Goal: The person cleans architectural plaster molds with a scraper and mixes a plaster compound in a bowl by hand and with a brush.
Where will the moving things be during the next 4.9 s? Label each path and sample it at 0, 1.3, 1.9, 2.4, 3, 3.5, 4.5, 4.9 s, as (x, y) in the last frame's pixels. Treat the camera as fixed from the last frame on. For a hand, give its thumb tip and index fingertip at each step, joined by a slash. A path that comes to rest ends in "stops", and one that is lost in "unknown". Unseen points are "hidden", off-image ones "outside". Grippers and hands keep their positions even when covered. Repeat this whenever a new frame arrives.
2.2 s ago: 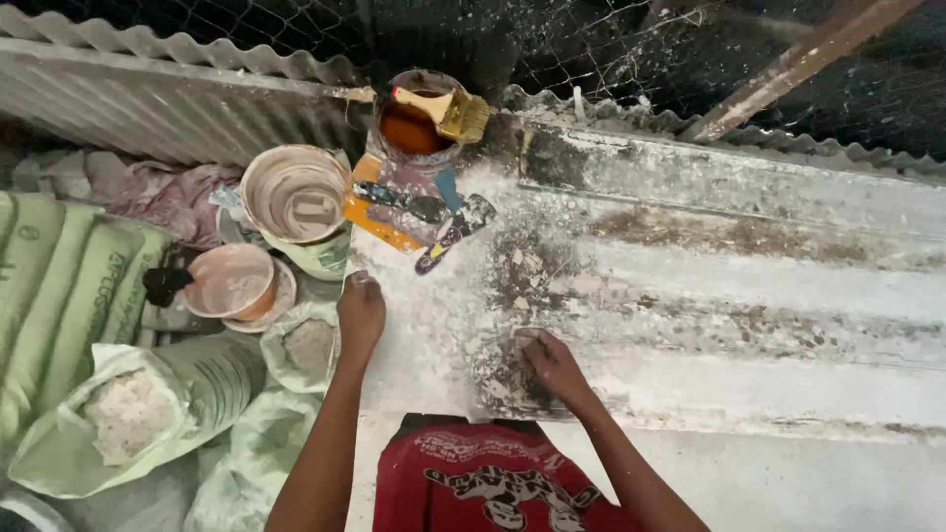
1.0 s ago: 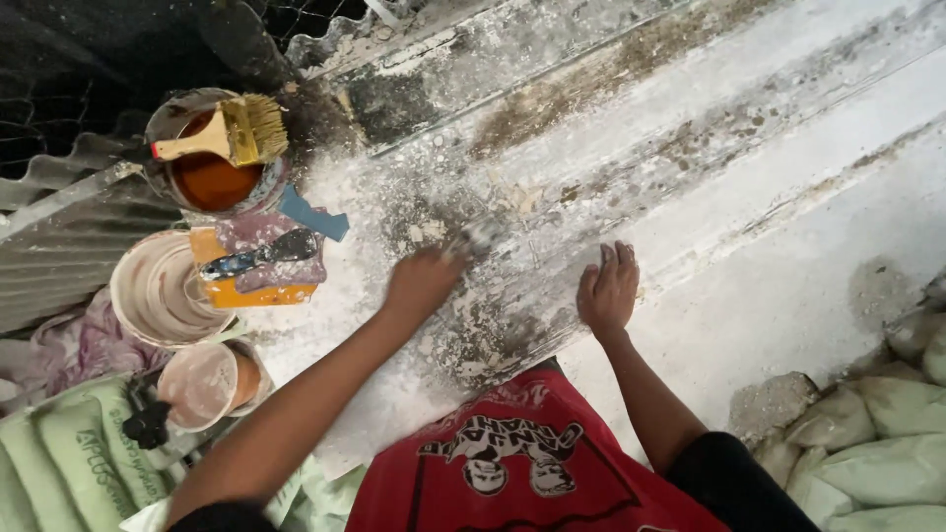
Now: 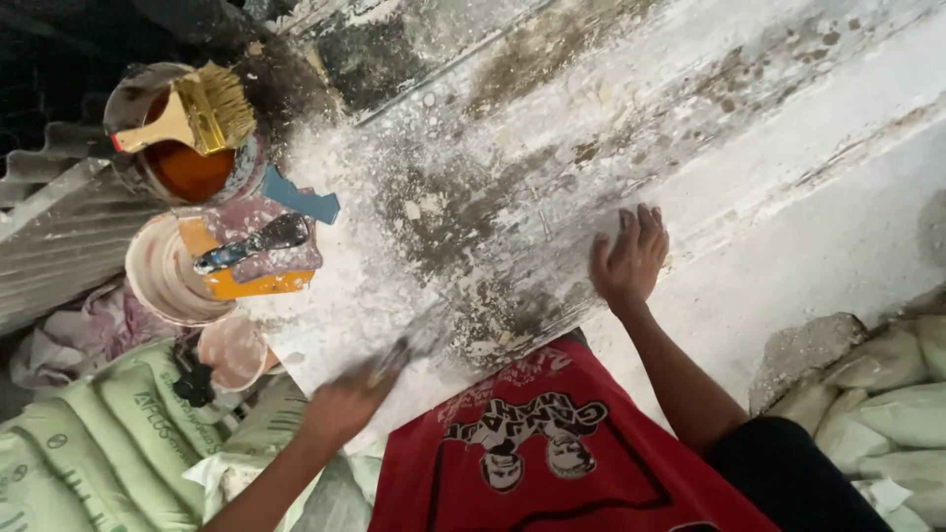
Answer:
metal putty knife with purple and yellow handle: (396, 356) (482, 354) (912, 125) outside outside outside outside outside
left hand: (366, 381)/(399, 354) (449, 372)/(491, 351) (816, 168)/(846, 149) outside outside outside outside outside
right hand: (606, 233)/(624, 211) (671, 286)/(679, 255) (915, 227)/(855, 214) outside outside outside outside outside

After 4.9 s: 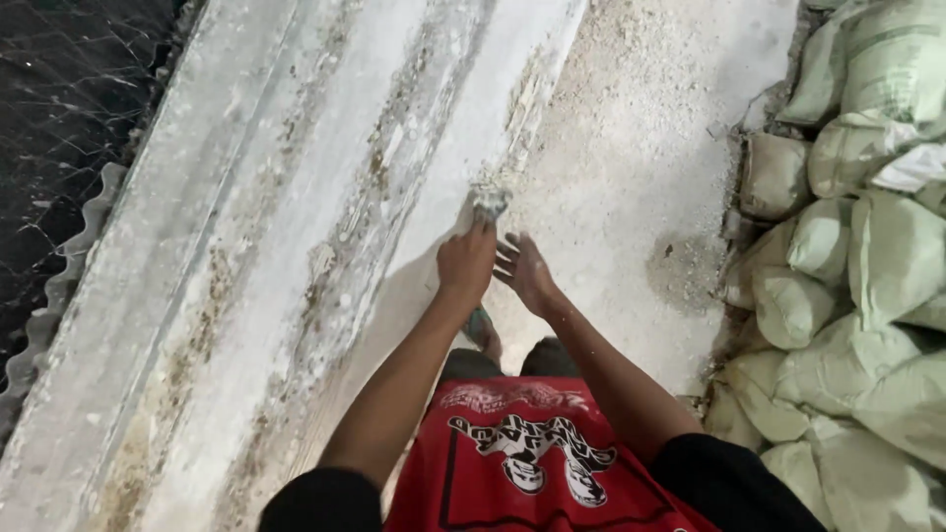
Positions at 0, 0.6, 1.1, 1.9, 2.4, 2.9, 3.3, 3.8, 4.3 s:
metal putty knife with purple and yellow handle: (485, 219) (519, 181) (498, 173) (413, 285) (306, 429) outside outside outside outside
left hand: (481, 237)/(484, 230) (519, 205)/(521, 192) (493, 201)/(500, 179) (426, 337)/(426, 316) (317, 466)/(314, 442) outside outside outside outside
right hand: (527, 229)/(509, 231) (565, 142)/(539, 161) (552, 131)/(531, 152) (526, 131)/(543, 91) (348, 349)/(322, 323) (342, 370)/(326, 353) (270, 498)/(256, 477) (285, 503)/(263, 486) (283, 485)/(268, 460)

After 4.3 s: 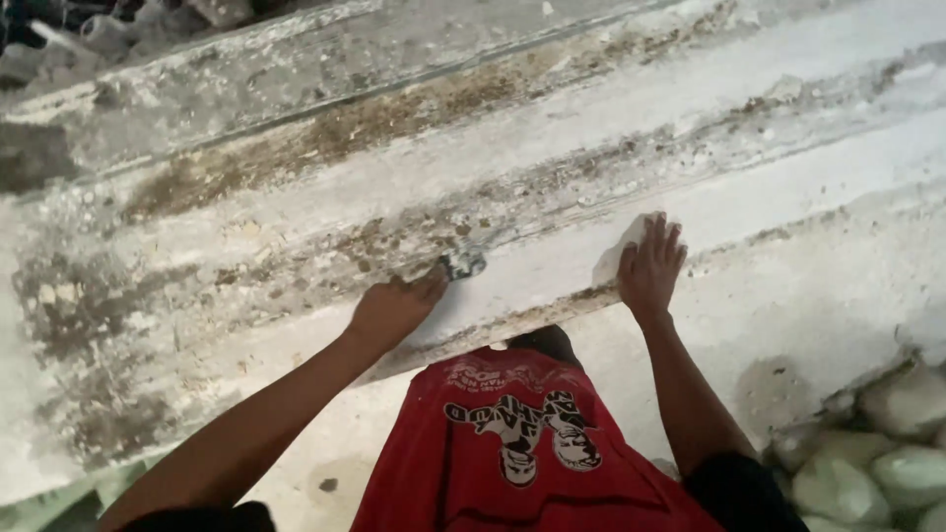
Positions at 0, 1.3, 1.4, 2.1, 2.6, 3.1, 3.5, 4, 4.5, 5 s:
metal putty knife with purple and yellow handle: (443, 273) (609, 220) (639, 207) (489, 212) (707, 165) (746, 134) (746, 203) (660, 201) outside outside
left hand: (412, 293)/(442, 280) (575, 229)/(604, 228) (612, 217)/(642, 210) (450, 235)/(483, 223) (688, 182)/(702, 174) (719, 150)/(753, 137) (731, 209)/(744, 208) (624, 229)/(659, 207) outside/(940, 101) (918, 159)/outside
right hand: (629, 248)/(647, 219) (738, 221)/(769, 195) (751, 204)/(782, 182) (758, 221)/(795, 196) (755, 217)/(784, 192) (788, 220)/(810, 195) (872, 201)/(895, 173) (896, 195)/(919, 169) (892, 213)/(926, 177) outside

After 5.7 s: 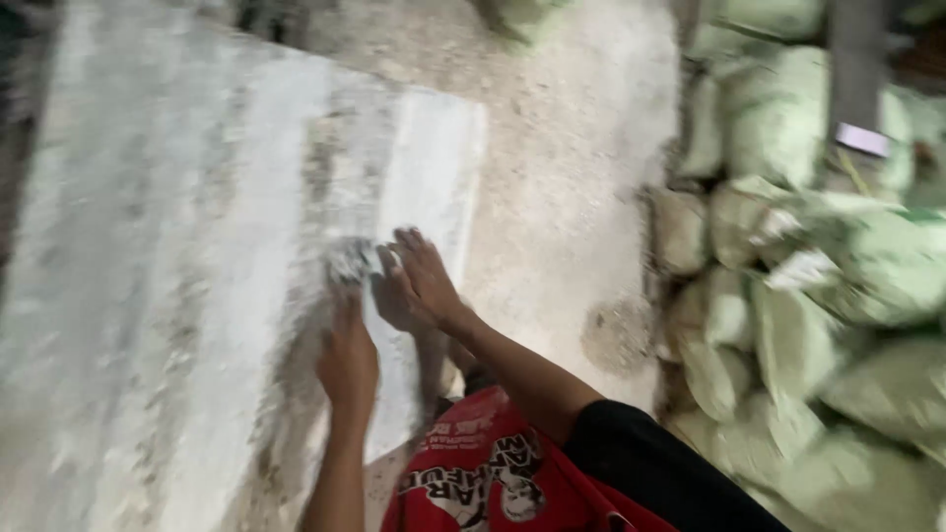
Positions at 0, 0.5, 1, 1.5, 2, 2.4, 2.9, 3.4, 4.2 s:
metal putty knife with purple and yellow handle: (347, 281) (233, 352) (282, 165) outside outside outside outside outside outside
left hand: (347, 334)/(352, 292) (252, 386)/(257, 351) (349, 207)/(335, 166) outside outside outside outside outside outside
right hand: (394, 271)/(390, 242) (402, 240)/(391, 202) (379, 247)/(370, 216) (346, 358)/(346, 347) outside outside outside outside outside

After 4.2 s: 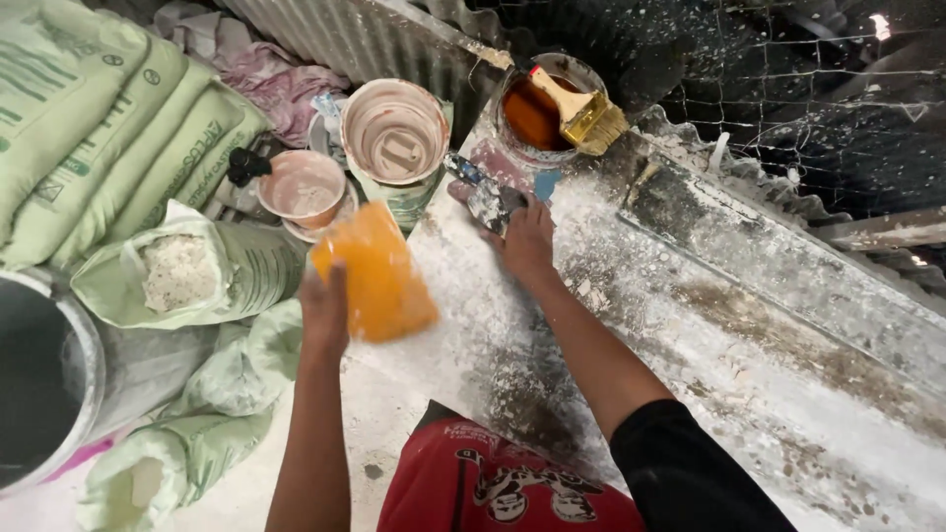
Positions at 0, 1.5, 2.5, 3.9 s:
metal putty knife with purple and yellow handle: (491, 214) (602, 245) stops
orange plastic scraper: (374, 275) (616, 302) (485, 324) (487, 296)
left hand: (339, 258)/(344, 258) (661, 332)/(672, 314) (523, 345)/(542, 334) (573, 326)/(567, 301)
right hand: (479, 235)/(517, 217) (705, 461)/(722, 441) (747, 485)/(772, 467) outside

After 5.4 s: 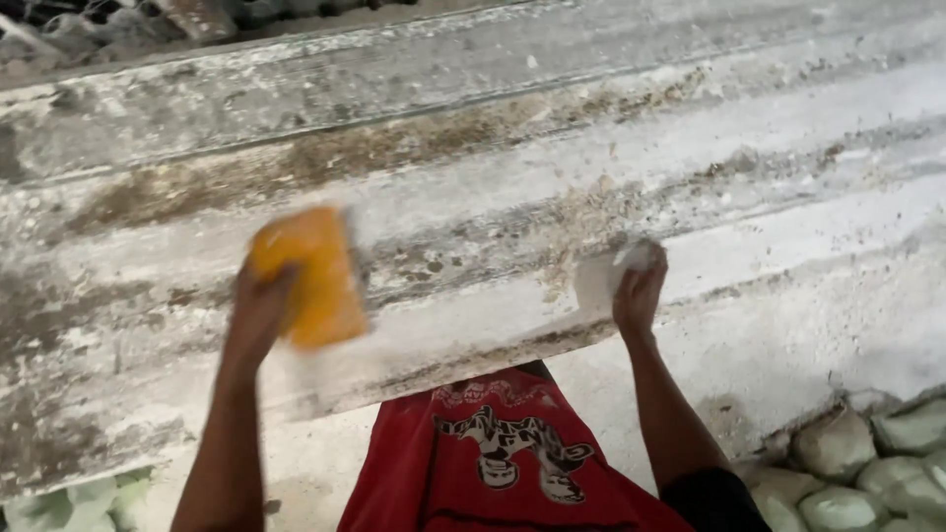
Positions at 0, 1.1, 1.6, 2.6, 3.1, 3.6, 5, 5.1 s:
orange plastic scraper: (310, 278) (415, 181) (482, 261) (538, 279) (816, 209) (637, 232) (597, 183) (561, 228)
left hand: (299, 259)/(291, 246) (423, 200)/(404, 183) (459, 253)/(461, 253) (542, 269)/(518, 255) (816, 193)/(786, 172) (635, 209)/(613, 213) (596, 212)/(573, 180) (561, 223)/(539, 213)
right hand: (627, 262)/(648, 246) (720, 238)/(735, 211) (719, 242)/(729, 215) (832, 250)/(842, 228) (824, 234)/(837, 206) (827, 232)/(837, 202) (905, 232)/(900, 246) (933, 225)/(930, 243)

